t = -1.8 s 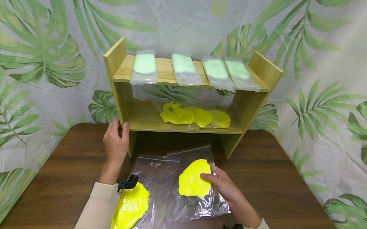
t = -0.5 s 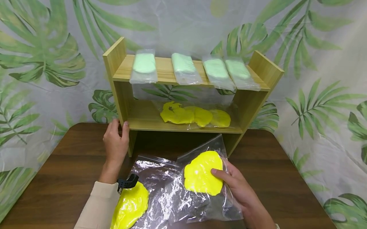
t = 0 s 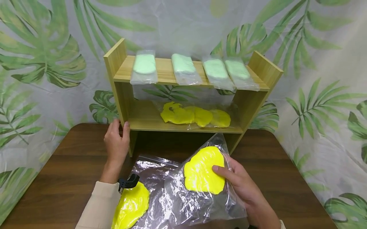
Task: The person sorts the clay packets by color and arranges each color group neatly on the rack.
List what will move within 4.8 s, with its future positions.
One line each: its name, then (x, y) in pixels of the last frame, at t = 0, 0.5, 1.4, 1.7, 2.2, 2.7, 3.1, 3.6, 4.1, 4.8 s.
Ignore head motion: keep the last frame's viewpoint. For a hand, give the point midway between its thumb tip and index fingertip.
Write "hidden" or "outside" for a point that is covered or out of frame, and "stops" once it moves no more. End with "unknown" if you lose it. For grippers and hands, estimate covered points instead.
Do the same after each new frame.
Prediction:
bag of yellow clay: (204, 172) (200, 162) (188, 128) (182, 115) (172, 105) (168, 103) (163, 102) (163, 105) (163, 110) (164, 111)
right hand: (214, 163) (211, 153) (198, 122) (193, 109) (188, 94) (184, 91) (173, 92) (173, 93) (175, 101) (186, 101)

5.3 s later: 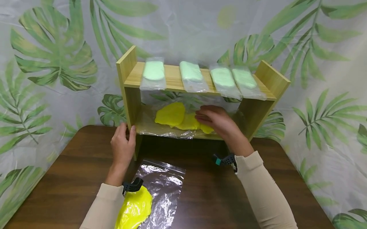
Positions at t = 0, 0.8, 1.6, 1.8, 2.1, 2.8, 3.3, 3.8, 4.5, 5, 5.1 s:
left hand: (136, 127) (135, 127) (136, 127) (136, 127) (135, 127) (136, 127) (136, 127) (136, 130) (133, 150) (136, 180) (137, 183)
right hand: (205, 109) (230, 121) (254, 127) (258, 127) (261, 128) (249, 130) stops

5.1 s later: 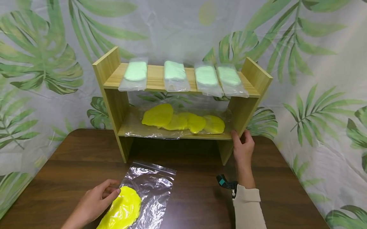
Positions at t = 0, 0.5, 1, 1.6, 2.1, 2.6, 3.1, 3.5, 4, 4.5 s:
bag of yellow clay: (126, 207) (125, 207) (125, 208) (125, 207) (124, 207) (122, 204) (125, 201) (130, 200) (133, 196) (136, 192)
left hand: (125, 186) (123, 190) (124, 200) (124, 201) (123, 199) (123, 191) (124, 190) (128, 189) (129, 185) (132, 181)

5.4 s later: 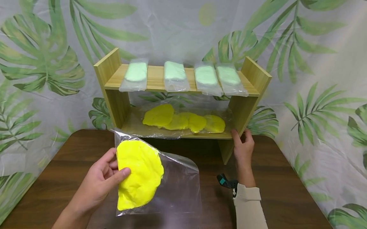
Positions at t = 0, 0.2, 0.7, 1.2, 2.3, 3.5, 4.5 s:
bag of yellow clay: (140, 173) (142, 164) (149, 139) (148, 121) (145, 114) (144, 118) (141, 119)
left hand: (134, 161) (135, 153) (143, 129) (144, 111) (138, 102) (143, 112) (141, 139)
right hand: (237, 128) (237, 128) (237, 129) (237, 128) (237, 128) (238, 128) (224, 140)

